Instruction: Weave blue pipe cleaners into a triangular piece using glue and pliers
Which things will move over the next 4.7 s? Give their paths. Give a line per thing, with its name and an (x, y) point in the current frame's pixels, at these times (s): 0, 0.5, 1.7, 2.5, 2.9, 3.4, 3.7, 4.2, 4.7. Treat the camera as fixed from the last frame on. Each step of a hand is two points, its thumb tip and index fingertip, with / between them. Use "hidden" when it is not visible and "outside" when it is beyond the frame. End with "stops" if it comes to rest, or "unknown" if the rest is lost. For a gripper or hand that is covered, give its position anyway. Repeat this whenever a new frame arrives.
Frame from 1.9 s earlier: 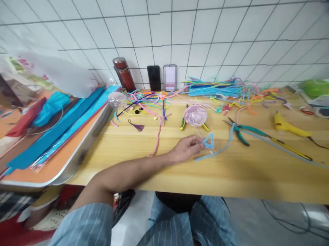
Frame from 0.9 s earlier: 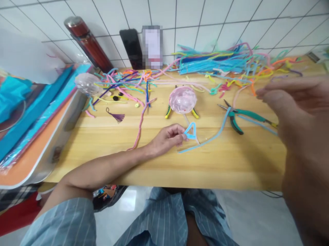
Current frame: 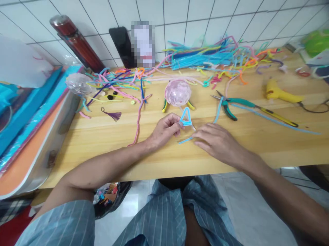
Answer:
long blue pipe cleaner: (207, 133) (216, 119) (210, 121) stops
right hand: (195, 139)/(193, 140) (201, 121)/(196, 122) (194, 119)/(193, 122) (194, 119)/(193, 122) (194, 120)/(193, 122) (195, 120)/(194, 124) (195, 121)/(194, 124) (194, 120)/(194, 123) (192, 122)/(193, 120)

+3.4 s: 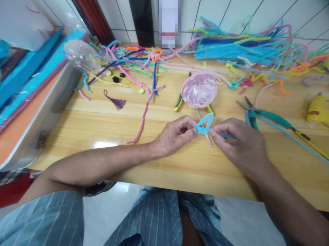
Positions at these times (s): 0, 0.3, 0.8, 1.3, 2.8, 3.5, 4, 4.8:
right hand: (214, 131)/(212, 136) (215, 131)/(213, 135) (213, 130)/(213, 134) (210, 131)/(212, 129) (209, 135)/(212, 134) (203, 134)/(206, 135) (205, 133)/(209, 136) (206, 134)/(208, 137)

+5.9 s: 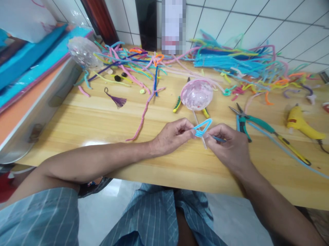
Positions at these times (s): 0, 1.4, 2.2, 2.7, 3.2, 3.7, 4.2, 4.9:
right hand: (207, 135)/(207, 139) (206, 135)/(205, 140) (206, 134)/(206, 136) (204, 134)/(206, 137) (203, 135)/(206, 138) (199, 136)/(205, 135) (198, 137)/(202, 138) (201, 132)/(203, 133)

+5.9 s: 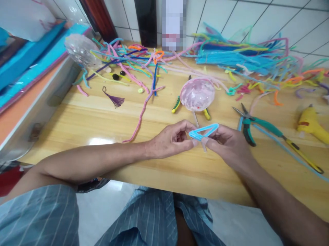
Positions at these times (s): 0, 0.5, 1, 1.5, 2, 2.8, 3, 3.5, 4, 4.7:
blue pipe cleaner triangle: (204, 132) (207, 137) (205, 139) (206, 137) stops
right hand: (198, 138)/(203, 140) (206, 140)/(207, 142) (206, 141)/(206, 144) (206, 140)/(206, 142) (205, 139)/(207, 141) (205, 140)/(207, 143) (205, 140)/(207, 142) (203, 141)/(205, 143) stops

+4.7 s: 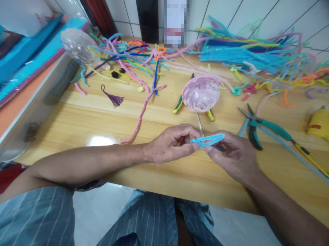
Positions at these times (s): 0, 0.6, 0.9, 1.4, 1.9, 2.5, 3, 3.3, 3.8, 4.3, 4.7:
long blue pipe cleaner: (221, 148) (220, 149) (220, 149) (244, 131) (244, 131) (243, 132) (215, 151) (212, 147) (215, 149) (229, 150) (214, 146)
left hand: (202, 149)/(200, 144) (201, 149)/(200, 143) (201, 149)/(200, 144) (202, 145)/(198, 143) (202, 144)/(197, 144) (203, 148)/(199, 146) (203, 149)/(199, 145) (203, 143)/(197, 141) stops
right hand: (205, 145)/(208, 147) (206, 145)/(208, 148) (206, 145)/(208, 148) (207, 143)/(208, 143) (207, 143)/(207, 141) (206, 143)/(207, 146) (212, 141)/(212, 135) (214, 140)/(218, 132) (205, 143)/(202, 140) unknown

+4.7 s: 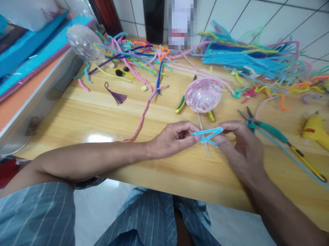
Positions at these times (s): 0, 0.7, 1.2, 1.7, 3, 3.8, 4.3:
long blue pipe cleaner: (215, 145) (242, 133) stops
left hand: (205, 142)/(198, 139) (204, 142)/(199, 140) (206, 147)/(199, 142) (204, 144)/(201, 139) (205, 143)/(205, 140) (207, 148)/(207, 138) (208, 144)/(199, 137)
right hand: (215, 136)/(217, 131) (206, 141)/(208, 141) (206, 142)/(208, 144) (207, 140)/(208, 141) (206, 142)/(206, 140) (207, 139)/(208, 143) (206, 140)/(210, 146)

